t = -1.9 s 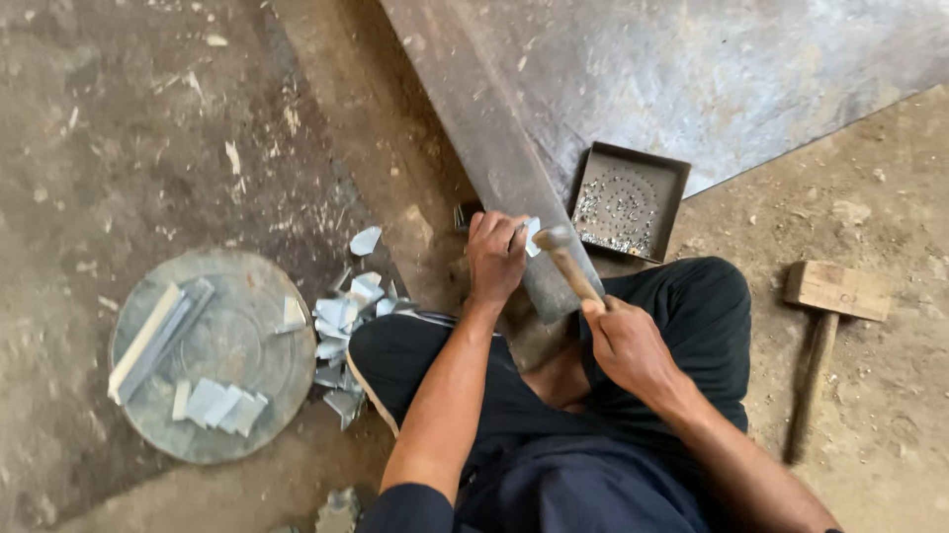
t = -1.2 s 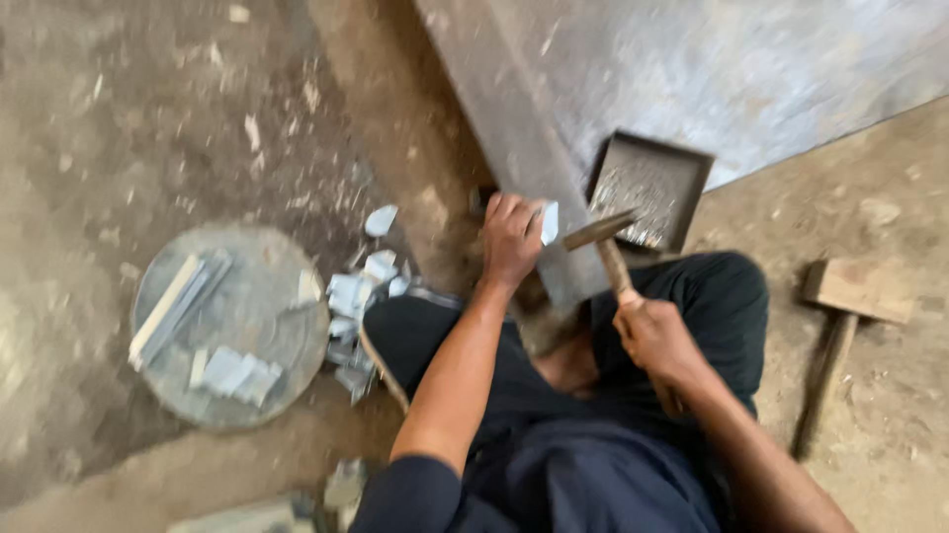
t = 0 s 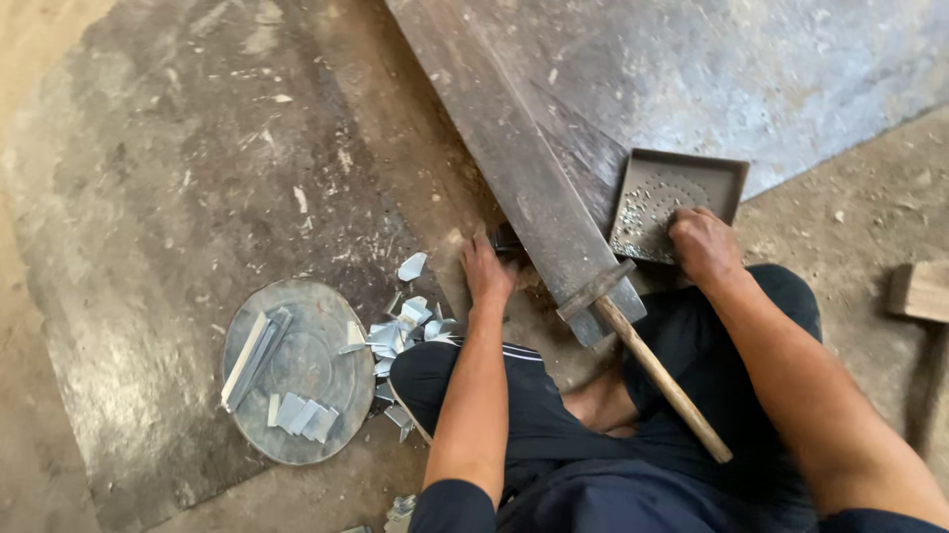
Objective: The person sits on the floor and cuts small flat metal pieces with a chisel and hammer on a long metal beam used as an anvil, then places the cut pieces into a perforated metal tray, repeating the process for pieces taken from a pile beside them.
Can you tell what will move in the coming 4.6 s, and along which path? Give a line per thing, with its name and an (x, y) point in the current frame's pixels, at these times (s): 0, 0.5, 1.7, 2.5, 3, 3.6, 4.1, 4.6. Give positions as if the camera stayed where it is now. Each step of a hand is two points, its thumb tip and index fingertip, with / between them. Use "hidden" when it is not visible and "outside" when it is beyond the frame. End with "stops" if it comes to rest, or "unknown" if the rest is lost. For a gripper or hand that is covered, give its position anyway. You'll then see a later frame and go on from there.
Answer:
metal hammer with wooden handle: (638, 345) (638, 345) hidden (642, 291) (628, 291) (638, 296) (651, 338) (651, 338)
small folded sheet metal piece: hidden (492, 237) (570, 235) (580, 243) (576, 243) (581, 246) (541, 239) (552, 252)
left hand: (515, 255)/(481, 216) (496, 242)/(486, 240) (560, 226)/(552, 227) (571, 233)/(567, 229) (571, 233)/(567, 231) (572, 236)/(569, 231) (555, 232)/(545, 217) (558, 249)/(555, 243)
right hand: (678, 239)/(673, 238) (681, 207)/(689, 217) (597, 257)/(591, 250) (668, 324)/(679, 356) (649, 325)/(673, 350) (659, 337)/(672, 360) (682, 273)/(687, 262) (660, 213)/(652, 214)

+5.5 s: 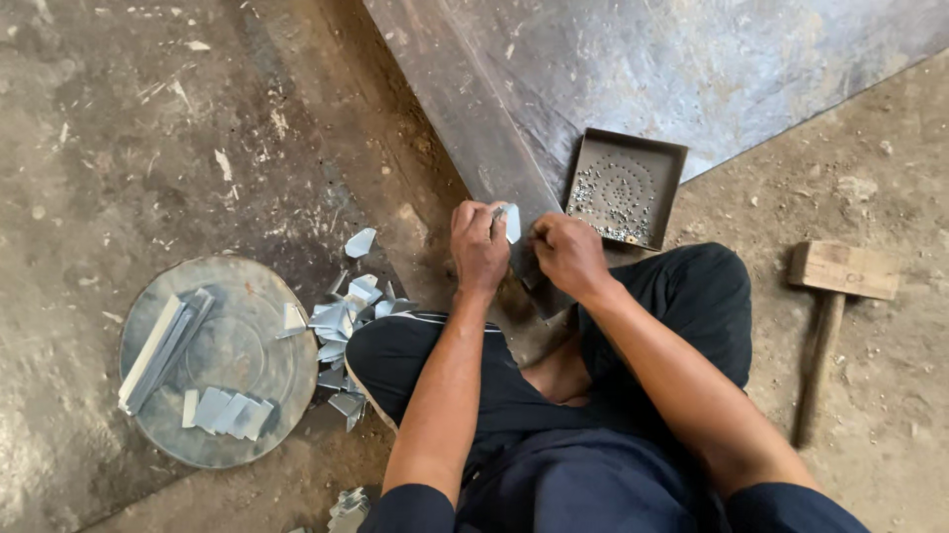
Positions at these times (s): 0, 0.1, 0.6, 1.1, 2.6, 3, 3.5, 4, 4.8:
metal hammer with wooden handle: (532, 278) (532, 278) (597, 298) (586, 275) (589, 300) (578, 324) stops
small folded sheet metal piece: (510, 222) (511, 222) (530, 224) (530, 224) (500, 212) (304, 295) hidden hidden hidden
left hand: (503, 216)/(503, 205) (503, 215)/(503, 203) (524, 216)/(525, 204) (524, 219)/(525, 208) (488, 207)/(488, 191) (310, 293)/(292, 267) (458, 226)/(430, 189) (453, 227)/(434, 190) (424, 227)/(414, 221)
right hand: (536, 244)/(539, 240) (534, 240)/(537, 236) (598, 343)/(623, 335) (607, 309)/(623, 337) (604, 314)/(603, 353) (615, 229)/(616, 211) (599, 228)/(598, 230) (602, 201)/(609, 208) (610, 210)/(609, 205)

